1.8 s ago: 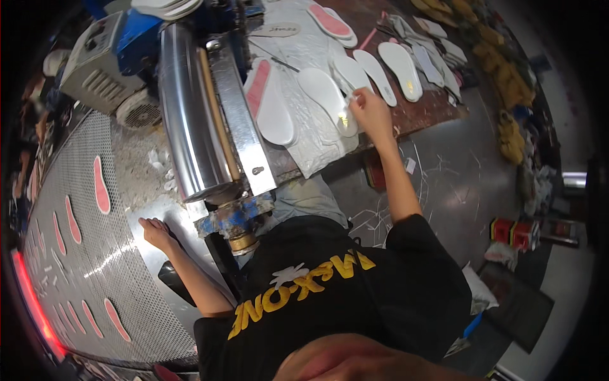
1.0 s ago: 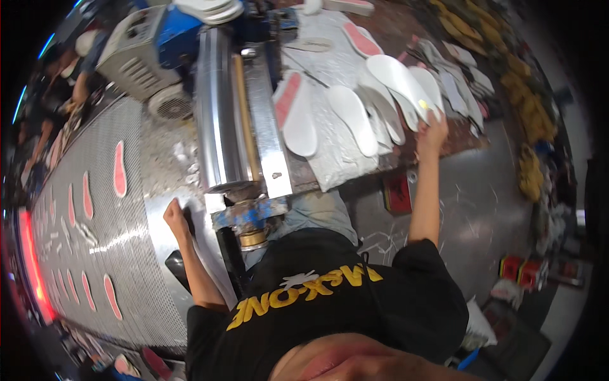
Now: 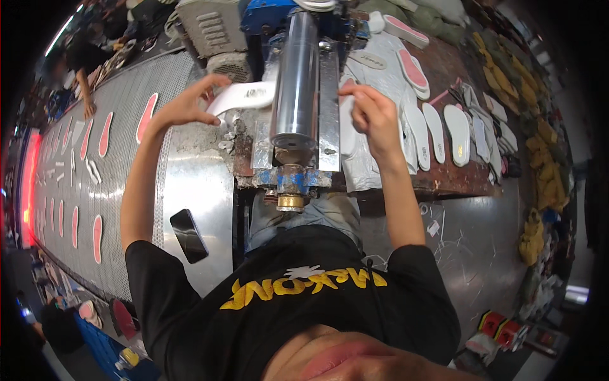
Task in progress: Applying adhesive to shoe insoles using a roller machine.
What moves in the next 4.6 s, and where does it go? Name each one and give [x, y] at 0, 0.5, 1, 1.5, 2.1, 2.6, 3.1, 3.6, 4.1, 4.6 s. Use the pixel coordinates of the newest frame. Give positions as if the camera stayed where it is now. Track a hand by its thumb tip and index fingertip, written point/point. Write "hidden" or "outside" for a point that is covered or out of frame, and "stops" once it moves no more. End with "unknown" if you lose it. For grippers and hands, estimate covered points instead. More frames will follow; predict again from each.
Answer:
white insole with pink underside: [243, 96] [183, 143] [122, 225] [119, 232] [118, 239] [120, 263] [107, 249] stops
white insole with pink underside: outside outside outside outside outside [438, 50] [382, 95] [263, 92] [185, 127] [147, 183]
left hand: [219, 122]/[229, 82] [182, 151]/[188, 137] [123, 224]/[127, 216] [157, 181]/[165, 188] [131, 192]/[121, 185] [125, 224]/[120, 218] [171, 148]/[168, 126] [224, 115]/[238, 63] [172, 164]/[189, 146] [132, 204]/[144, 200]
right hand: [357, 94]/[341, 95] [368, 119]/[358, 122] [372, 124]/[367, 125] outside outside [460, 53]/[449, 42] [426, 84]/[419, 78] [347, 96]/[334, 95] [375, 116]/[364, 114] [364, 119]/[356, 119]

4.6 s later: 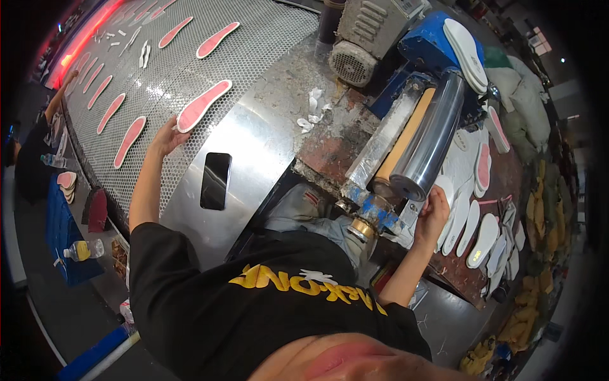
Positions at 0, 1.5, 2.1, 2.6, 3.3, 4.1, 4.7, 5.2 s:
white insole with pink underside: [204, 105] [256, 47] stops
white insole with pink underside: [457, 221] [464, 226] [448, 164] [381, 109] [222, 100] [154, 156] [150, 148] [150, 148]
white insole with pink underside: [465, 52] [465, 52] [465, 52] [465, 52] [465, 52] [465, 52] [477, 48] [452, 158]
left hand: [177, 113]/[189, 118] [260, 117]/[259, 111] [382, 104]/[400, 88] [327, 101]/[362, 72] [221, 107]/[230, 100] [153, 155]/[161, 152] [231, 120]/[229, 109] [362, 112]/[383, 91]
right hand: [435, 188]/[429, 184] [462, 249]/[467, 251] [479, 181]/[474, 173] [449, 167]/[430, 166] [452, 204]/[441, 203] [502, 103]/[506, 98] [515, 81]/[511, 78] [486, 176]/[480, 168]

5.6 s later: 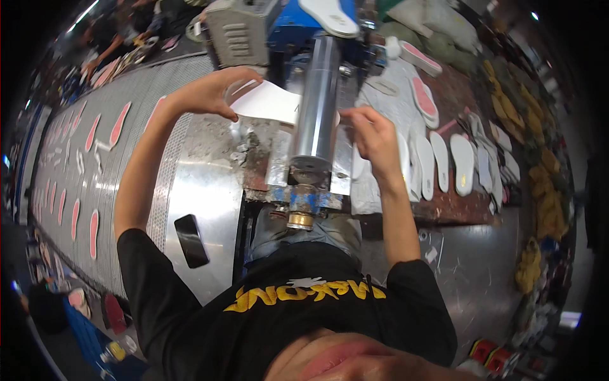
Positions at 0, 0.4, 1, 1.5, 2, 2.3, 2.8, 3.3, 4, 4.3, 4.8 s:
white insole with pink underside: [269, 102] [194, 114] [164, 159] [191, 112] [189, 108] [190, 108] [199, 106] [252, 115] stops
stack of white insoles: hidden hidden hidden hidden [356, 148] [356, 145] [409, 151] [340, 235] [364, 209] [383, 198] [428, 204]
left hand: [234, 121]/[260, 79] [178, 147]/[194, 124] [150, 177]/[154, 173] [179, 136]/[181, 130] [177, 133]/[177, 128] [177, 133]/[175, 126] [188, 141]/[189, 136] [292, 210]/[312, 217] [335, 223]/[321, 205] [357, 210]/[349, 197] [376, 236]/[384, 206]
right hand: [357, 115]/[345, 114] [390, 120]/[380, 120] [403, 142]/[395, 144] [415, 177]/[410, 177] [358, 171]/[371, 172] [342, 168]/[368, 165] [424, 170]/[433, 165] [364, 237]/[364, 220] [375, 224]/[391, 207] [382, 249]/[403, 228] [392, 206]/[394, 200]

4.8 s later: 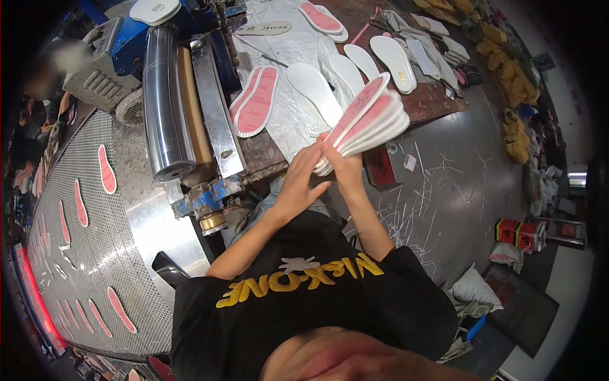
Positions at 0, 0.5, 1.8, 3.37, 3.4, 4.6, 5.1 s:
stack of white insoles: [364, 124] [306, 84] [316, 67] [290, 100] stops
white insole with pink underside: [257, 101] [257, 101] [245, 111] [265, 131] [269, 131] [255, 67] [129, 153]
left hand: [327, 181]/[318, 147] [265, 124]/[248, 102] [258, 142]/[241, 127] [233, 153]/[262, 145] [233, 151]/[264, 145] [142, 225]/[143, 210] [154, 156]/[145, 99]
right hand: [326, 144]/[327, 136] [317, 108]/[336, 82] [316, 99]/[341, 87] [308, 107]/[328, 76] [307, 115]/[317, 83] [298, 71]/[299, 37] [216, 85]/[225, 96]

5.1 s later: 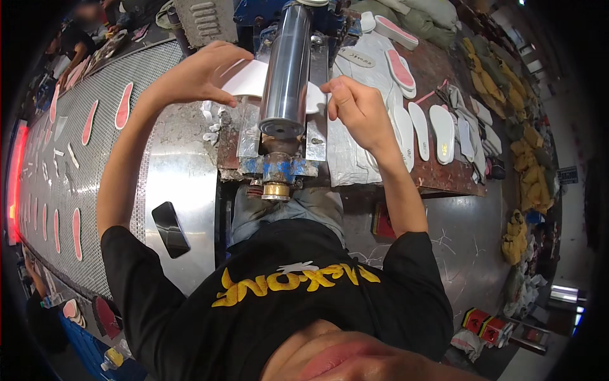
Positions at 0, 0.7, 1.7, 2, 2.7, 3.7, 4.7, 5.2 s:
white insole with pink underside: [262, 84] [151, 157] [86, 224] stops
white insole with pink underside: outside outside outside outside [332, 71] [127, 144] [146, 103] [143, 102]
left hand: [232, 107]/[252, 55] [161, 157]/[165, 147] [156, 185]/[150, 179] [196, 159]/[190, 152] [230, 103]/[237, 65] [108, 158]/[129, 154] [143, 128]/[140, 127] [164, 123]/[161, 119]
right hand: [336, 83]/[329, 95] [360, 130]/[355, 137] outside outside [383, 69]/[373, 67] [362, 92]/[353, 92] [384, 157]/[402, 143] [391, 156]/[400, 146]

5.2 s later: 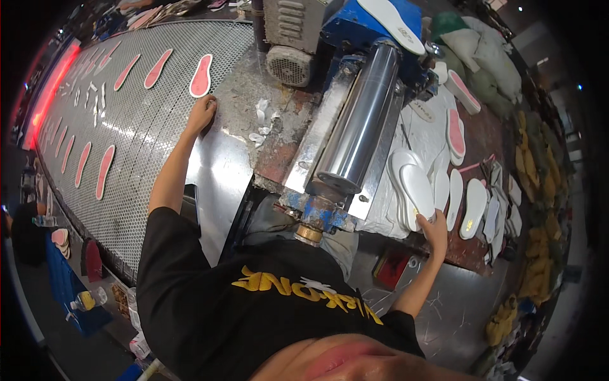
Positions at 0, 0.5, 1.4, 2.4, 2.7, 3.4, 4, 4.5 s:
white insole with pink underside: [201, 75] [199, 76] [186, 74] stops
white insole with pink underside: [418, 193] [447, 204] [414, 144] [210, 121] [176, 152] hidden hidden hidden
white insole with pink underside: hidden [408, 185] [408, 185] [408, 185] [408, 185] [408, 185] [408, 181] [433, 206]
left hand: [215, 103]/[213, 98] [199, 96]/[193, 88] [315, 100]/[333, 72] [206, 126]/[217, 117] [171, 151]/[182, 148] [179, 163]/[181, 159] [222, 158]/[226, 156] [230, 149]/[234, 150]
right hand: [419, 216]/[430, 208] [467, 229]/[470, 224] [458, 148]/[451, 141] [418, 180]/[406, 179] [409, 186]/[400, 187] [414, 190]/[416, 186] [404, 219]/[424, 210] [463, 220]/[464, 213]

